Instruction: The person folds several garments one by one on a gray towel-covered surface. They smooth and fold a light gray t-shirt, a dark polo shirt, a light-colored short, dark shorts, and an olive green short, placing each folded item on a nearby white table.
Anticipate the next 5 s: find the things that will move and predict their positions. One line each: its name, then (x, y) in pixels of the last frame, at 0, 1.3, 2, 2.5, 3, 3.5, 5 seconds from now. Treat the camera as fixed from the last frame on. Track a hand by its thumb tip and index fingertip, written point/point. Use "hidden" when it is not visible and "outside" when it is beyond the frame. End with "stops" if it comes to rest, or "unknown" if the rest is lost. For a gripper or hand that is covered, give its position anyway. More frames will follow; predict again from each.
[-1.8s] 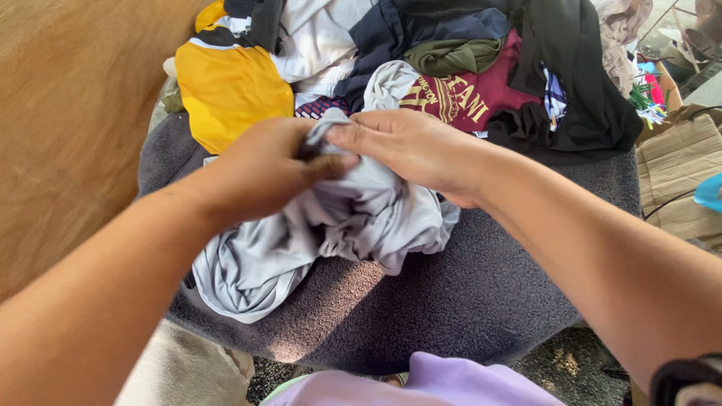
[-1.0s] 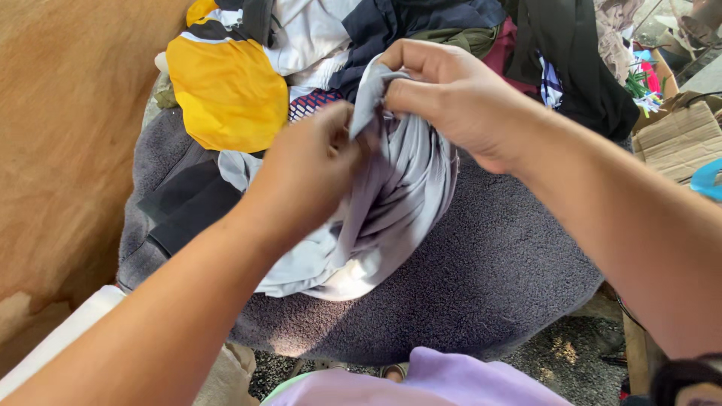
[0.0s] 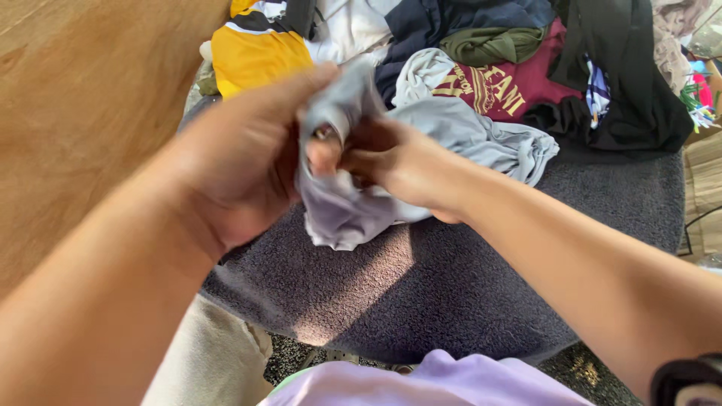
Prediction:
light gray sleeveless t-shirt: (378, 169) (393, 123) (386, 142) (394, 140) (382, 115) (392, 152) (382, 168)
left hand: (319, 61)/(335, 94) outside (301, 40)/(291, 18) (263, 33)/(257, 14) outside (285, 84)/(298, 72) (302, 107)/(352, 162)
right hand: (351, 167)/(343, 156) (599, 35)/(588, 21) (546, 87)/(530, 95) (598, 39)/(573, 17) (582, 27)/(589, 23) (498, 145)/(504, 117) (492, 174)/(450, 195)

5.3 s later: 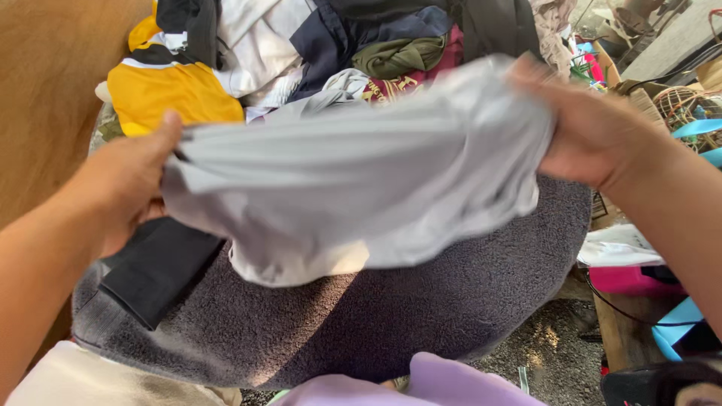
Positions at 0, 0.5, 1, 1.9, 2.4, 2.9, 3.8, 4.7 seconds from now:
light gray sleeveless t-shirt: (355, 180) (323, 132) (331, 132) (366, 235) (353, 191) (392, 122) (378, 267) (392, 249)
left hand: (180, 122)/(202, 154) (4, 27)/(102, 54) outside (161, 251)/(175, 291) (170, 70)/(208, 95) (147, 160)/(156, 161) (234, 352)/(212, 325) (366, 259)/(375, 223)
right hand: (505, 72)/(469, 81) (616, 19)/(555, 25) (640, 0)/(537, 20) (589, 214)/(561, 228) (555, 79)/(532, 99) (640, 130)/(627, 142) (584, 304)/(589, 291) (555, 126)/(549, 128)

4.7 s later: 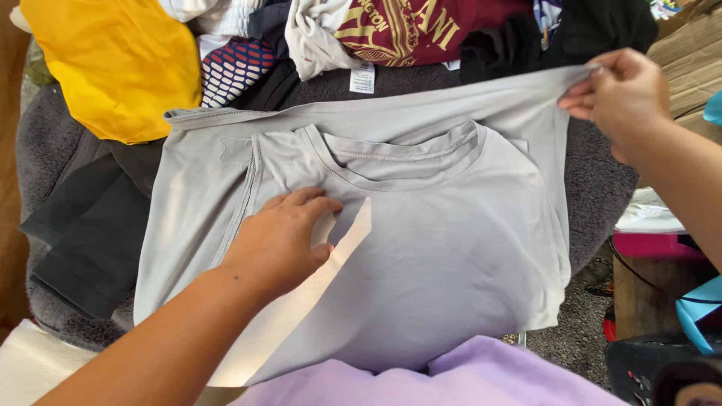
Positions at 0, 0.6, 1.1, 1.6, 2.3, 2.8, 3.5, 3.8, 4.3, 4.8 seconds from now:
light gray sleeveless t-shirt: (361, 231) (347, 220) (344, 219) (337, 196) (325, 210) (342, 208) (284, 272) (267, 280) (276, 255) (223, 345)
left hand: (323, 252)/(337, 203) (183, 74)/(169, 72) (268, 136)/(251, 137) (169, 50)/(146, 46) (282, 234)/(253, 185) (163, 297)/(170, 306) (137, 318)/(111, 273) (126, 316)/(136, 269) outside/(30, 227) (13, 286)/outside
right hand: (595, 66)/(586, 68) (564, 104)/(569, 109) (492, 146)/(511, 150) unknown

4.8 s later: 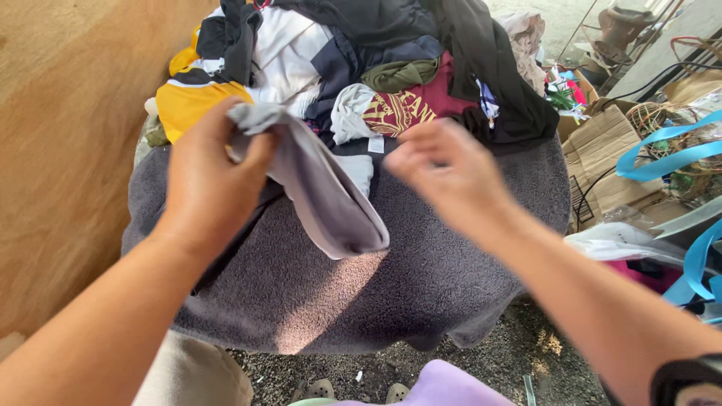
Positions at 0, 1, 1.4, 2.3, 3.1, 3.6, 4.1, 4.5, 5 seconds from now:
light gray sleeveless t-shirt: (322, 186) (364, 165) (371, 66) (371, 207) (369, 267) outside hidden hidden hidden
left hand: (270, 128)/(254, 108) (261, 82)/(257, 95) (252, 85)/(256, 80) (311, 228)/(303, 247) (338, 264)/(336, 263) outside unknown
right hand: (396, 165)/(406, 143) (467, 75)/(470, 91) (506, 78)/(507, 79) (432, 190)/(442, 199) (417, 227)/(404, 245) (221, 393)/(200, 397) unknown

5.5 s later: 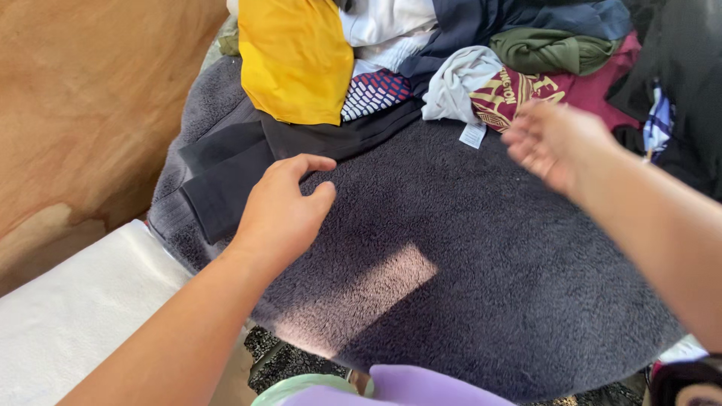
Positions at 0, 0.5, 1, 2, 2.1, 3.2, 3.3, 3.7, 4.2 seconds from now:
navy polo shirt with red and white trim: hidden outside outside (411, 3) (402, 28) (413, 213) (424, 251) (392, 347) (378, 361)
left hand: (325, 190)/(323, 168) (342, 163)/(344, 149) (347, 142)/(356, 133) (342, 50)/(376, 71) (325, 83)/(359, 99) (225, 185)/(222, 138) (245, 209)/(239, 163) (272, 368)/(261, 356) (186, 258)/(182, 283)
right hand: (530, 109)/(521, 117) outside outside (307, 168)/(327, 185) (343, 209)/(349, 220) outside outside (664, 378)/outside outside/(702, 345)

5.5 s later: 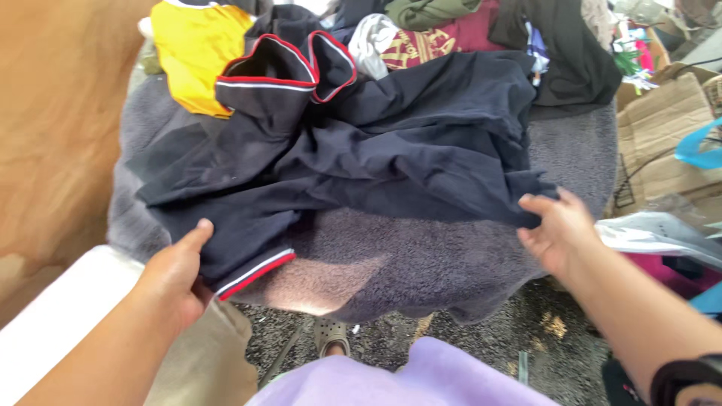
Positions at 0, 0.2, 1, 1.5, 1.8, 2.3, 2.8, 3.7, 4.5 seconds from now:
navy polo shirt with red and white trim: (355, 152) (345, 138) (352, 162) (374, 163) (367, 187) (345, 176) (327, 185) (356, 164) (372, 137)
left hand: (208, 218)/(217, 224) (206, 215)/(226, 240) (225, 260)/(192, 240) (160, 207)/(149, 211) (205, 219)/(179, 210) (157, 223)/(137, 231) (228, 163)/(213, 141) (321, 71)/(318, 79) (286, 42)/(279, 48)
right hand: (531, 196)/(542, 192) (609, 65)/(599, 59) (508, 119)/(527, 117) (654, 155)/(644, 155) (581, 257)/(574, 265) (621, 178)/(610, 180) (542, 203)/(543, 209) (559, 109)/(569, 114) (601, 37)/(598, 54)

